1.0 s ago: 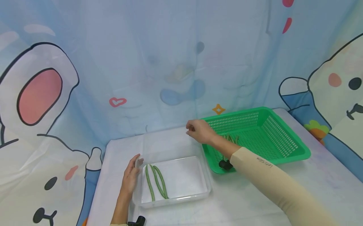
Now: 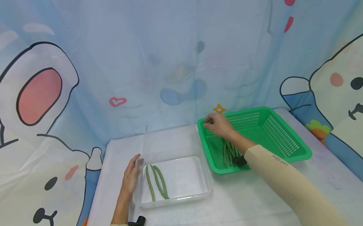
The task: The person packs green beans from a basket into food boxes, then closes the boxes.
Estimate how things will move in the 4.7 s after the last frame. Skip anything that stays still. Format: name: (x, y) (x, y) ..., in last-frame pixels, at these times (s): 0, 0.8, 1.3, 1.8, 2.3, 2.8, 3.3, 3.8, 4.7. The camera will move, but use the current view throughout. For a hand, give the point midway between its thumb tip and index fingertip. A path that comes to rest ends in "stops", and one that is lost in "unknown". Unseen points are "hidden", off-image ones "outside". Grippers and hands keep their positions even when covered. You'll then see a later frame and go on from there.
green bean: hidden hidden hidden hidden hidden (228, 146) (225, 139) (220, 136) (207, 135)
right hand: (214, 124) (228, 131) (231, 134) (232, 136) (231, 135) (230, 131) (224, 122) (219, 118) (204, 118)

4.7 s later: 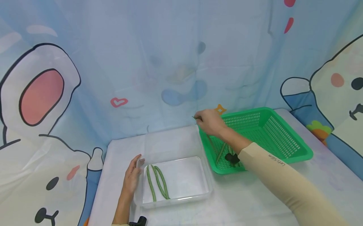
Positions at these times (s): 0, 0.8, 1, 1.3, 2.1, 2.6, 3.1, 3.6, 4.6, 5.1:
green bean: (208, 136) (190, 141) (187, 142) (184, 148) (171, 160) (169, 170) (169, 178) stops
right hand: (205, 118) (190, 124) (187, 125) (184, 130) (176, 140) (175, 152) (174, 158) (175, 160) (172, 162) (172, 164)

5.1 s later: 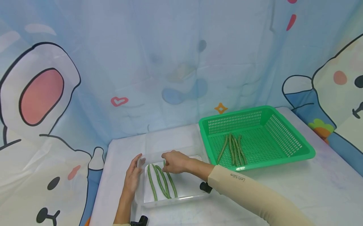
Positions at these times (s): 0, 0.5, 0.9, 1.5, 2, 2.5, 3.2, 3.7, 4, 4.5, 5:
right hand: (173, 164) (171, 158) (178, 143) (193, 129) (206, 122) (217, 123) (228, 132) (233, 133) (233, 133) (232, 133) (230, 131)

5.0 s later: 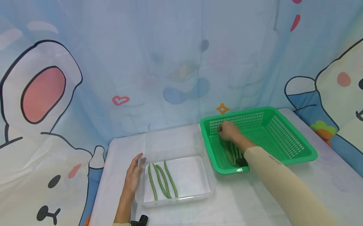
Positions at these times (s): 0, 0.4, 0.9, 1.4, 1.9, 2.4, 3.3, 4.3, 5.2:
green bean: (227, 148) (222, 141) (217, 135) (208, 132) (198, 133) (182, 151) (173, 171) (176, 178) (177, 179)
right hand: (232, 132) (225, 125) (220, 116) (210, 114) (199, 116) (187, 131) (179, 150) (178, 160) (176, 161)

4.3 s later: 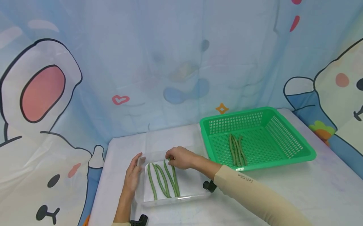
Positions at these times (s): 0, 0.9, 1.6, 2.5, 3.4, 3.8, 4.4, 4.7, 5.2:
right hand: (178, 160) (176, 161) (183, 141) (202, 125) (224, 122) (233, 129) (235, 133) stops

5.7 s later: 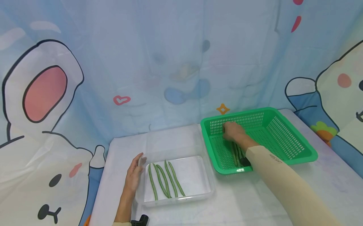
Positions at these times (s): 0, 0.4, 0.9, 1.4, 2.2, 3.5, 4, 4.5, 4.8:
green bean: (233, 149) (230, 144) (223, 137) (209, 133) (184, 149) (182, 177) stops
right hand: (233, 132) (229, 127) (220, 119) (206, 116) (185, 132) (184, 162) (183, 166) (182, 152) (188, 140)

